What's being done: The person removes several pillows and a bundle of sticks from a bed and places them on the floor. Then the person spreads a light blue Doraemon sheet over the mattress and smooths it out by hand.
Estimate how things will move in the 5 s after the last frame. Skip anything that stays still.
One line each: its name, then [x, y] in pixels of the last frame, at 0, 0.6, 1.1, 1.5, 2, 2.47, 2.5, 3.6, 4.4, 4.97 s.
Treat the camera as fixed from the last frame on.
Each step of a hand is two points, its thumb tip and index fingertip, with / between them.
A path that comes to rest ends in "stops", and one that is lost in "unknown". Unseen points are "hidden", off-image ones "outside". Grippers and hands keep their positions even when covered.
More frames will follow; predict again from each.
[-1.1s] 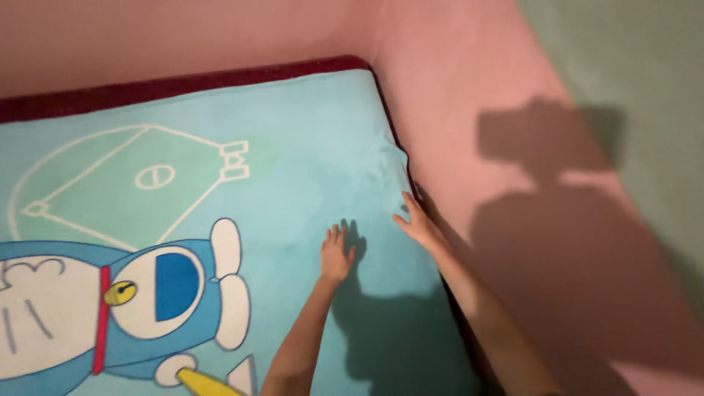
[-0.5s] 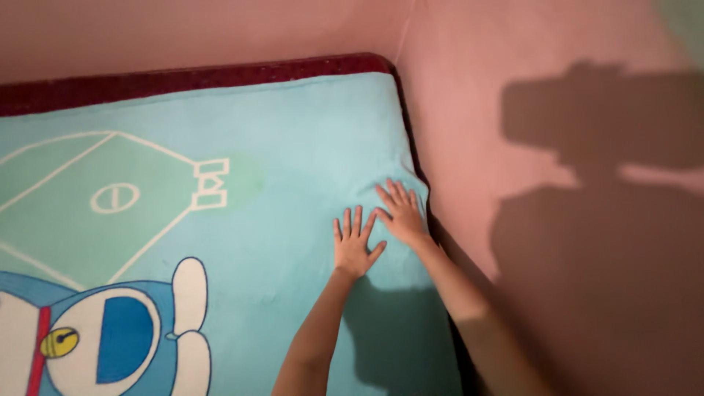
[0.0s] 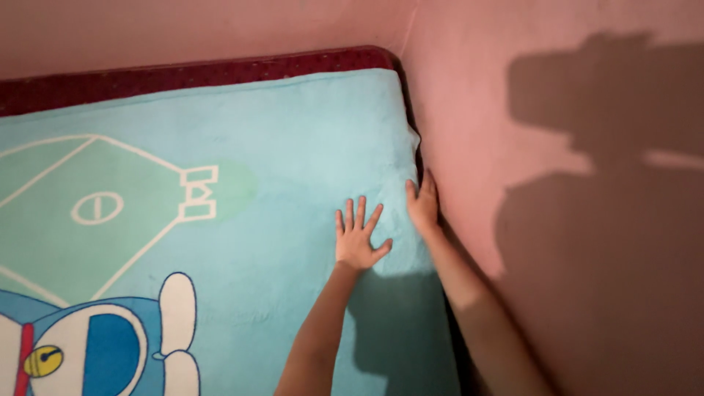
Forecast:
light blue Doraemon sheet: [209, 242] [219, 258] [179, 296] [172, 325] [178, 346] [133, 371] [130, 370] outside outside outside
left hand: [391, 243]/[382, 206] [397, 245]/[385, 210] [404, 395]/[403, 359] outside outside outside outside outside outside outside
right hand: [408, 180]/[425, 167] [417, 231]/[434, 216] [427, 344]/[449, 329] outside outside outside outside outside outside outside

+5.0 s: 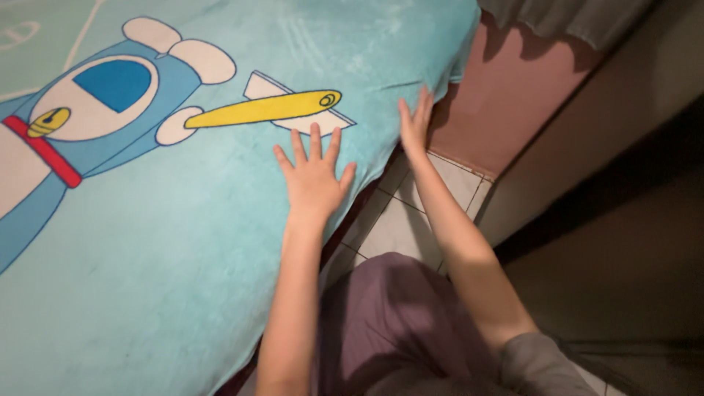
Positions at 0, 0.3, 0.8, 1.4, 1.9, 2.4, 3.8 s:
light blue Doraemon sheet: [181, 165] [180, 163] [195, 137] [242, 73] [257, 50] [253, 64] [126, 242]
left hand: [354, 166]/[338, 133] [355, 177]/[343, 142] [372, 152]/[365, 112] [403, 128]/[409, 89] [405, 72]/[400, 39] [414, 68]/[408, 38] [333, 257]/[342, 227]
right hand: [400, 100]/[423, 88] [411, 120]/[408, 125] [420, 109]/[439, 102] [420, 38]/[430, 23] outside outside [313, 153]/[298, 123]

